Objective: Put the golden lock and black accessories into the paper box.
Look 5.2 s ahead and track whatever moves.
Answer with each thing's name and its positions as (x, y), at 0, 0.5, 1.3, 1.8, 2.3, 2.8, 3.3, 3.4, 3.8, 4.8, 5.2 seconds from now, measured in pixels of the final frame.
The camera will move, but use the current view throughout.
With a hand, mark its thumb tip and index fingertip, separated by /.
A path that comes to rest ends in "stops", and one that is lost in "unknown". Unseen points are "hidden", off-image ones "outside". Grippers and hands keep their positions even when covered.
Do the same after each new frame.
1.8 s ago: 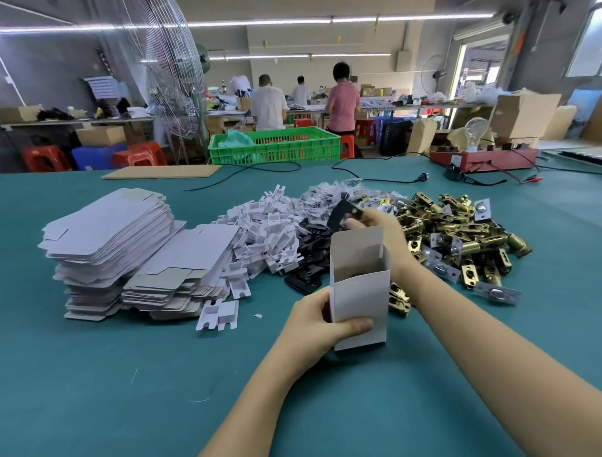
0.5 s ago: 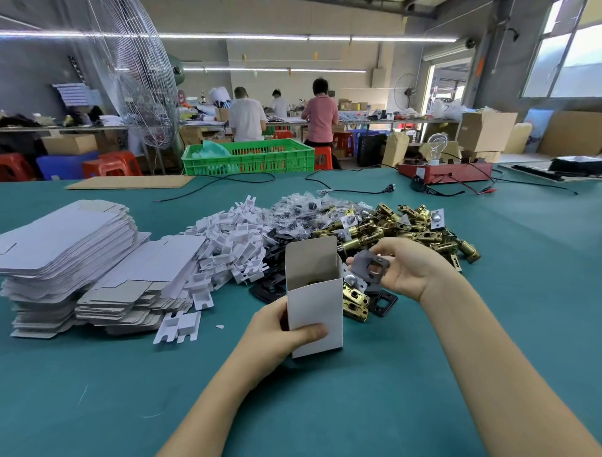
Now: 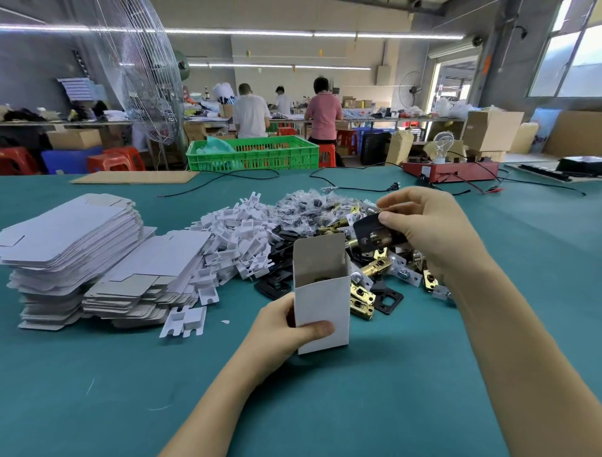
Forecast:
white paper box: (322, 304) (322, 304) (322, 304) (322, 304) (324, 306) (325, 305) (299, 289) (299, 288) (300, 289) (307, 295) (314, 298)
black strike plate: (377, 232) (380, 237) (337, 231) (321, 258) (321, 281) hidden hidden hidden hidden hidden hidden
small clear bag of screws: hidden hidden hidden hidden hidden hidden hidden hidden (320, 201) (354, 186) (320, 216)
left hand: (333, 329)/(328, 299) (332, 327)/(329, 297) (333, 327)/(329, 298) (331, 327)/(329, 300) (335, 332)/(331, 302) (334, 333)/(330, 303) (314, 310)/(305, 287) (315, 310)/(306, 283) (317, 311)/(311, 284) (318, 315)/(314, 292) (324, 321)/(321, 294)
right hand: (380, 219)/(378, 210) (388, 234)/(371, 235) (339, 226)/(338, 224) (322, 251)/(327, 247) (329, 270)/(317, 269) (346, 230)/(342, 237) (374, 227)/(371, 236) (370, 227)/(363, 233) (322, 210)/(320, 204) (363, 188)/(364, 168) (337, 221)/(334, 193)

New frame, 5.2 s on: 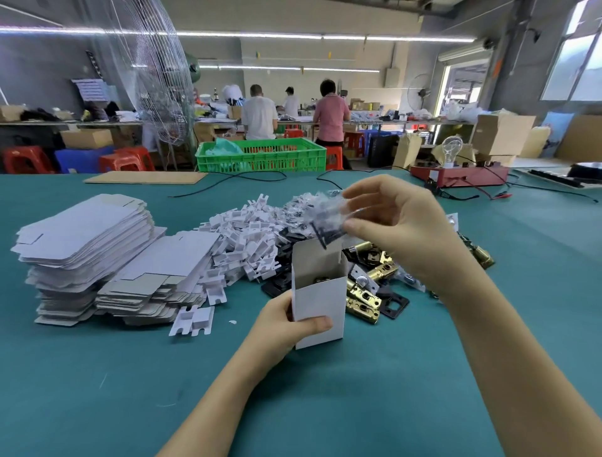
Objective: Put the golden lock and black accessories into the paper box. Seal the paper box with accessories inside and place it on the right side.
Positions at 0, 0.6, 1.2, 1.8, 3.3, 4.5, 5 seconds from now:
small clear bag of screws: (328, 221) (324, 267) (314, 270) (315, 280) hidden hidden hidden
left hand: (330, 324)/(327, 297) (331, 319)/(330, 289) (331, 321)/(330, 288) (329, 323)/(329, 292) (307, 281)/(326, 281) (305, 275)/(314, 260) (316, 272)/(320, 274)
right hand: (345, 226)/(342, 199) (338, 250)/(322, 250) (320, 251)/(309, 249) (324, 257)/(312, 259) (346, 263)/(316, 271) (343, 268)/(340, 258) (349, 267)/(341, 273)

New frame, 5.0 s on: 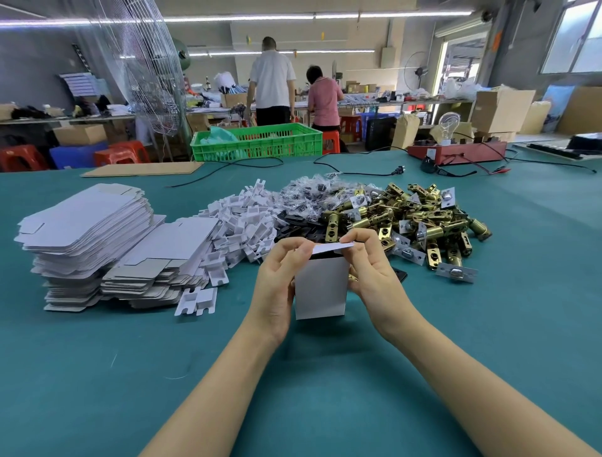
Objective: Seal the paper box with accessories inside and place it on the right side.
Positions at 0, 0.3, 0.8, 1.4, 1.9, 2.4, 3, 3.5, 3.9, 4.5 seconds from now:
left hand: (313, 244)/(318, 247) (313, 245)/(318, 243) (304, 245)/(307, 239) (307, 248)/(316, 244) (306, 252)/(316, 248) (308, 254)/(318, 247) (311, 255)/(324, 241) (311, 256)/(325, 247) (310, 256)/(324, 248) (314, 263)/(316, 245)
right hand: (346, 241)/(338, 246) (344, 244)/(338, 246) (339, 246)/(331, 237) (340, 247)/(331, 241) (338, 250)/(330, 243) (343, 248)/(330, 242) (339, 254)/(329, 248) (341, 252)/(346, 246) (339, 254)/(338, 242) (327, 270)/(330, 250)

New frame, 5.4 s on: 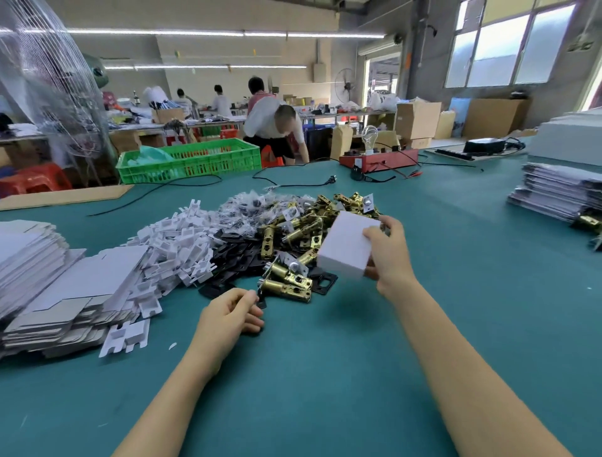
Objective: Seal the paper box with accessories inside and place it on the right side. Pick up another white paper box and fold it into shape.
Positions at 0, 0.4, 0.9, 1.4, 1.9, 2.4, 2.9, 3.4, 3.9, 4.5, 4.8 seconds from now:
white paper box: (348, 245) (412, 281) (402, 281) stops
white paper box: (87, 285) (87, 285) (87, 285) (87, 285) (87, 285) (87, 285) (88, 281) (204, 242) (257, 271) (271, 269) (256, 254)
left hand: (251, 294)/(260, 306) (251, 295)/(261, 306) (253, 297)/(263, 306) (241, 293)/(253, 299) (227, 291)/(240, 294) (128, 290)/(120, 274) (96, 290)/(98, 308) (193, 289)/(193, 270) (225, 283)/(238, 276) (252, 292)/(252, 282) (237, 289)/(247, 281)
right hand: (368, 230)/(374, 219) (434, 257)/(444, 264) (431, 259)/(431, 266) (441, 253)/(451, 244) (319, 263)/(317, 253) (326, 266)/(318, 263) (328, 269)/(316, 272) (328, 265)/(324, 263) (299, 260)/(295, 270) (295, 263)/(296, 242) (267, 265)/(281, 242)

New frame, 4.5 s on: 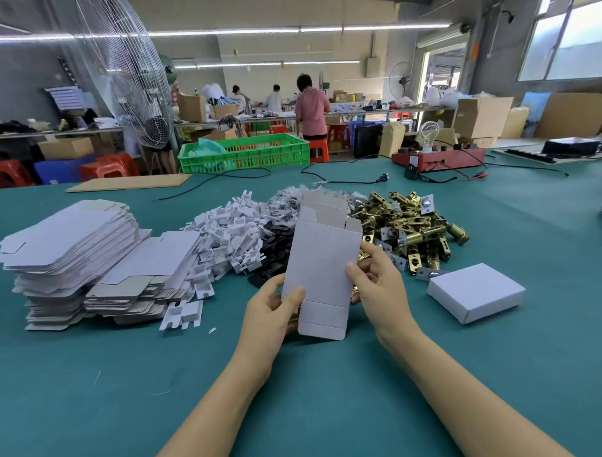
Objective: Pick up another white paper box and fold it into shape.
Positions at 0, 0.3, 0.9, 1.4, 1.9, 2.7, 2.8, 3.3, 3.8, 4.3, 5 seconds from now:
white paper box: (323, 265) (310, 248) (333, 263) (329, 264) (301, 259) (305, 251) (301, 251) (292, 259) (309, 264) (296, 261) (308, 266)
left hand: (303, 286)/(303, 276) (289, 282)/(299, 275) (317, 306)/(306, 264) (311, 313)/(311, 263) (291, 295)/(284, 260) (313, 282)/(292, 259) (307, 282)/(300, 269) (300, 276)/(293, 278) (312, 289)/(303, 275) (287, 266)/(291, 253) (297, 271)/(301, 253)
right hand: (348, 261)/(352, 240) (322, 260)/(336, 238) (334, 259)/(326, 254) (339, 249)/(323, 247) (314, 296)/(323, 258) (329, 287)/(339, 234) (325, 289)/(335, 235) (320, 299)/(320, 249) (326, 262)/(321, 254) (315, 266)/(314, 256) (322, 260)/(316, 242)

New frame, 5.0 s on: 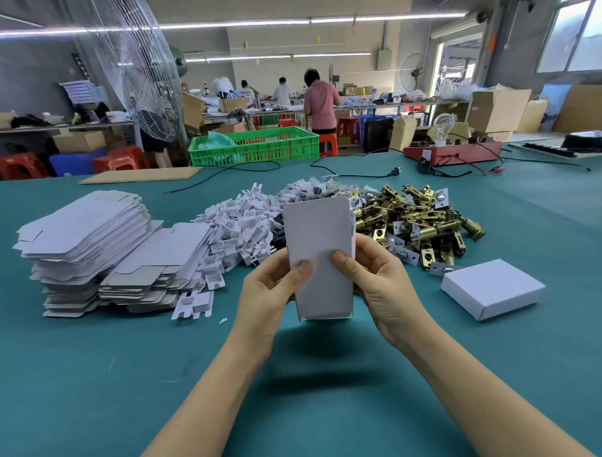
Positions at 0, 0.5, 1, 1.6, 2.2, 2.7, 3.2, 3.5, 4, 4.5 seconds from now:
white paper box: (321, 258) (279, 238) (339, 231) (343, 262) (344, 269) (336, 273) (333, 275) (334, 277) (342, 281) (341, 283)
left hand: (310, 263)/(314, 245) (283, 250)/(267, 255) (327, 276)/(340, 255) (339, 274)/(324, 243) (349, 284)/(320, 237) (324, 268)/(318, 231) (320, 266)/(318, 240) (318, 268)/(315, 238) (328, 271)/(328, 239) (326, 269)/(327, 241)
right hand: (336, 252)/(329, 234) (291, 306)/(304, 256) (312, 274)/(317, 252) (336, 250)/(342, 234) (363, 240)/(354, 239) (361, 240)/(344, 245) (360, 241)/(357, 228) (354, 240)/(351, 237) (372, 226)/(352, 237) (368, 221)/(370, 221)

